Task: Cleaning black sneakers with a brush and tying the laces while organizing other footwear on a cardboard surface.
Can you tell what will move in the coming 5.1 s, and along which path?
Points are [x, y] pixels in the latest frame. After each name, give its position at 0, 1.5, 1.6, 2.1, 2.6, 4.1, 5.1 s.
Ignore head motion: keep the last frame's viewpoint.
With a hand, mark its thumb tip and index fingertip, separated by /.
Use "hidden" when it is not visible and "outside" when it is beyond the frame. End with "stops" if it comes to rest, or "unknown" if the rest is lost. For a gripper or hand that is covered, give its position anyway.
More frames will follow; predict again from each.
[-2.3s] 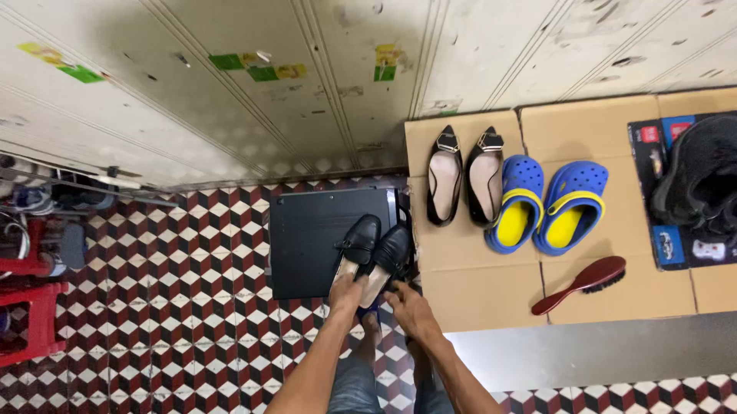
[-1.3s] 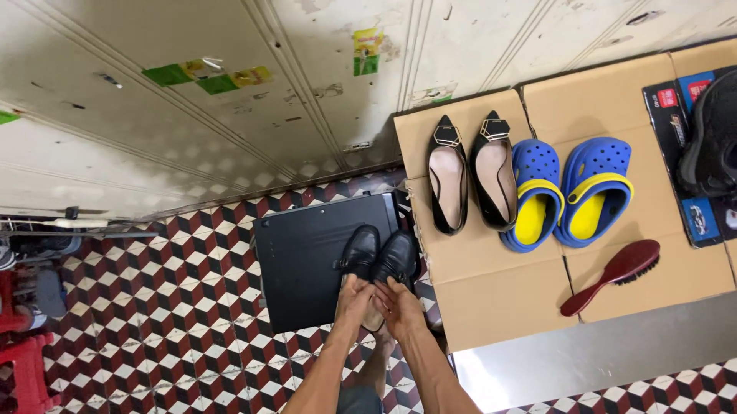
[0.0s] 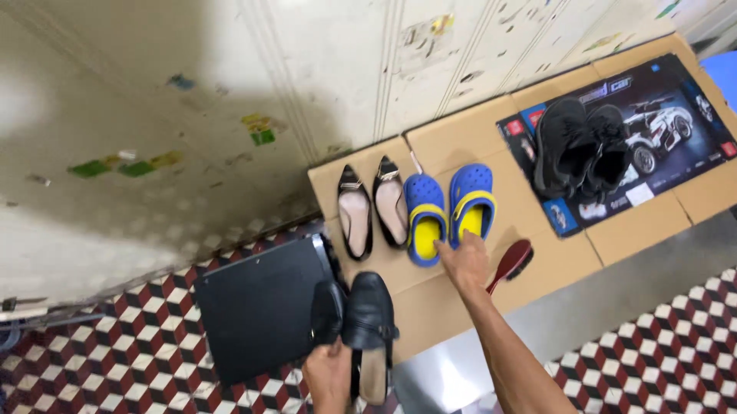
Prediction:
black leather mule loafer: [327, 316] [444, 231] [440, 231] [425, 233] [422, 240] stops
black leather mule loafer: [370, 331] [490, 236] [485, 237] [469, 231] stops
blue and yellow clog: [425, 220] [467, 144] stops
blue and yellow clog: [471, 205] [504, 135] stops
dark red shoe brush: [511, 263] [507, 259] [511, 253] [579, 289] [624, 251] [672, 207] outside
black lace-up sneaker: [606, 152] [606, 152] [606, 152] [606, 152] [606, 152] [606, 152] outside
left hand: [343, 339]/[337, 353] [475, 235]/[462, 241] [471, 237]/[459, 243] [474, 261]/[451, 247] [534, 245]/[522, 236] [617, 208]/[607, 201] outside
right hand: [437, 243]/[462, 233] [497, 272]/[504, 286] [516, 272]/[507, 280] [580, 314]/[580, 330] [621, 273]/[605, 274] [674, 225]/[664, 227] outside

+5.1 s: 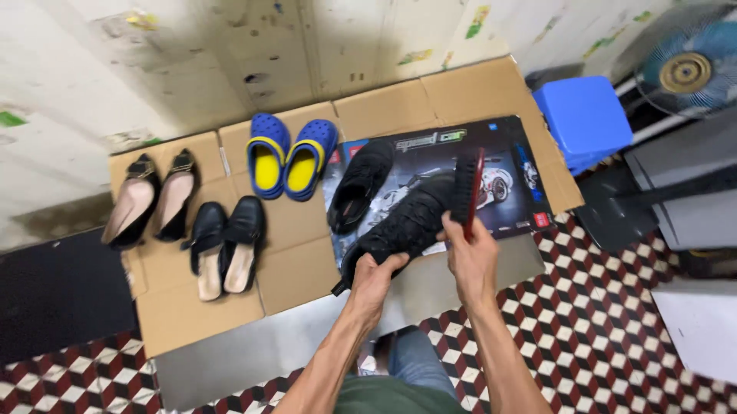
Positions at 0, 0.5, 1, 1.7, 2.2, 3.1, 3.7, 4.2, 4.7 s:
dark red shoe brush: [470, 195] [458, 229] [379, 322] [193, 398] [208, 388] outside outside outside outside
black lace-up sneaker: [403, 230] [386, 292] outside outside outside outside outside outside outside
left hand: [404, 258]/[410, 254] [337, 326]/[363, 302] outside outside outside outside outside outside outside
right hand: [450, 216]/[445, 228] [426, 265]/[425, 273] [358, 360]/[346, 351] outside/[239, 388] outside/[243, 399] outside outside outside outside

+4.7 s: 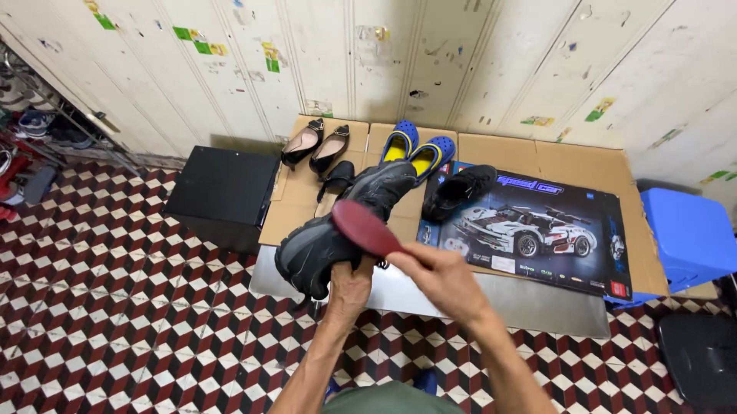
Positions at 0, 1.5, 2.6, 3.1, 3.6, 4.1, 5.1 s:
dark red shoe brush: [368, 231] [405, 34] [376, 152] [409, 161] [467, 130] [532, 160] [525, 166]
black lace-up sneaker: [340, 233] [360, 125] [333, 112] [361, 122] [432, 188] [495, 199] [494, 177]
left hand: [370, 253]/[375, 249] [319, 150]/[338, 148] [283, 137]/[303, 120] [320, 147]/[334, 123] [400, 197]/[417, 185] [462, 202]/[482, 192] [468, 150]/[489, 158]
right hand: [393, 258]/[394, 251] [413, 88]/[425, 92] [391, 190]/[389, 198] [414, 203]/[415, 227] [471, 164]/[469, 196] [536, 189]/[539, 208] [532, 186]/[536, 202]

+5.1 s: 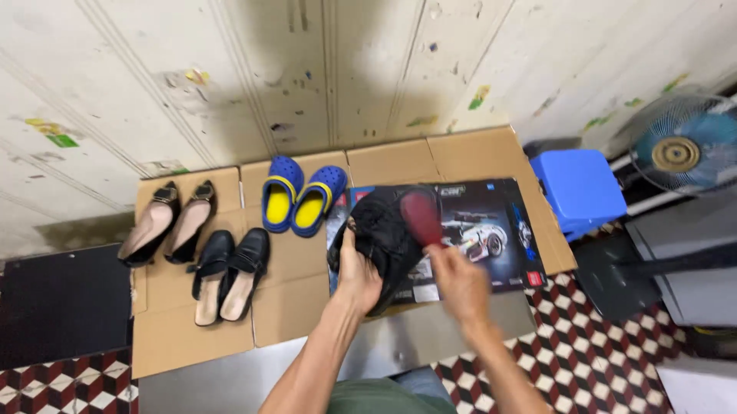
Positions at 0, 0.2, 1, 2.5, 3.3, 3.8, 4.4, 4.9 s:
dark red shoe brush: [423, 221] [422, 244] [477, 238] [489, 206] [456, 236] [472, 222] [482, 210] [482, 210]
black lace-up sneaker: [391, 244] [411, 242] [440, 205] [436, 243] [434, 240] [436, 241] [442, 232] [432, 257]
left hand: [351, 222]/[381, 215] [378, 222]/[397, 220] [414, 210]/[423, 201] [453, 250]/[439, 255] [430, 254]/[434, 257] [425, 260]/[425, 259] [431, 249]/[420, 231] [428, 260]/[424, 256]
right hand: [435, 248]/[445, 263] [434, 273]/[442, 285] [480, 262]/[476, 285] [499, 220]/[505, 231] [470, 249]/[467, 262] [481, 237]/[482, 239] [434, 241]/[437, 237] [437, 247]/[431, 247]

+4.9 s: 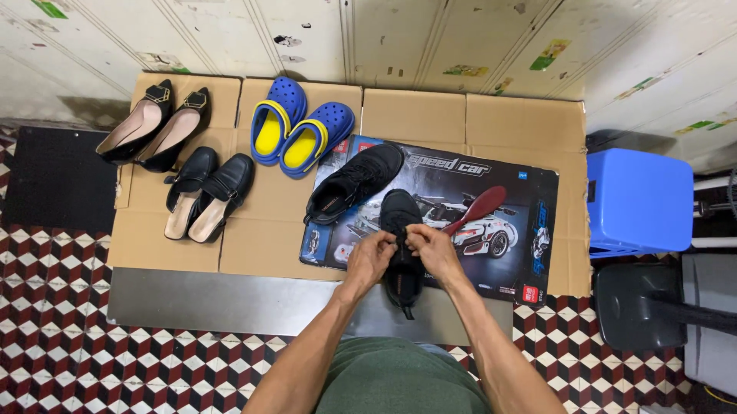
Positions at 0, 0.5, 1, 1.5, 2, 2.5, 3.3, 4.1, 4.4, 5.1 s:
black lace-up sneaker: [401, 244] [401, 244] [398, 247] [396, 245] [396, 241] [393, 243] [395, 242] [394, 239] [394, 234] [382, 249]
left hand: [393, 247]/[392, 240] [396, 252]/[393, 248] [383, 242]/[382, 243] [350, 229]/[358, 233] [377, 267]/[366, 251] [370, 262]/[360, 258] [382, 245]/[381, 239] [383, 263]/[374, 246] [384, 289]/[370, 278] [348, 266]/[371, 278]
right hand: [411, 235]/[405, 232] [397, 246]/[406, 241] [393, 280]/[392, 255] [420, 248]/[417, 239] [392, 270]/[400, 254] [410, 260]/[411, 253] [408, 253]/[411, 247] [403, 281]/[402, 281] [390, 286]/[400, 278] [376, 273]/[376, 275]

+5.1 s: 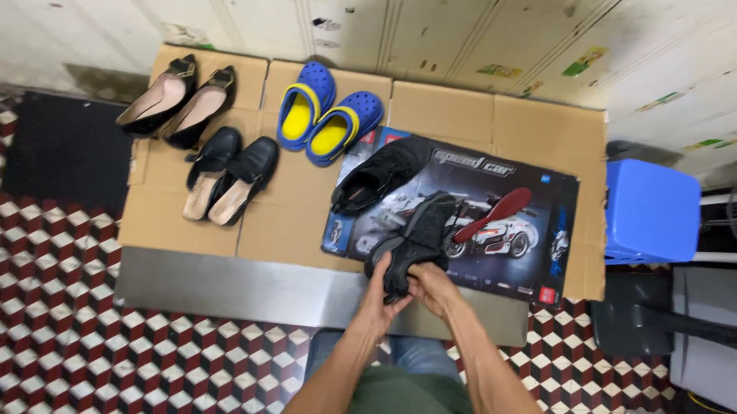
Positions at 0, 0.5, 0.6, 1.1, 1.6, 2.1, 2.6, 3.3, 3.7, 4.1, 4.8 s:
black lace-up sneaker: [415, 244] [406, 236] [402, 234] [411, 233] [407, 225] [391, 212] [389, 213] [399, 213] [401, 216] [422, 209] [422, 209]
black insole: hidden hidden hidden hidden hidden hidden hidden hidden [385, 234] [369, 245] [417, 249]
left hand: [384, 258]/[404, 271] [386, 259]/[400, 266] [386, 258]/[398, 264] [407, 253]/[409, 263] [382, 248]/[409, 265] [353, 244]/[372, 260] [353, 254]/[343, 264] [353, 246]/[342, 234] [359, 243]/[347, 232] [359, 262]/[357, 258] [410, 248]/[414, 247]
right hand: [404, 268]/[403, 270] [400, 258]/[394, 255] [401, 261]/[398, 259] [409, 247]/[403, 241] [410, 252]/[413, 245] [372, 247]/[360, 238] [367, 261]/[356, 241] [375, 226]/[368, 223] [387, 224]/[380, 224] [389, 338]/[372, 329] [488, 218]/[482, 230]

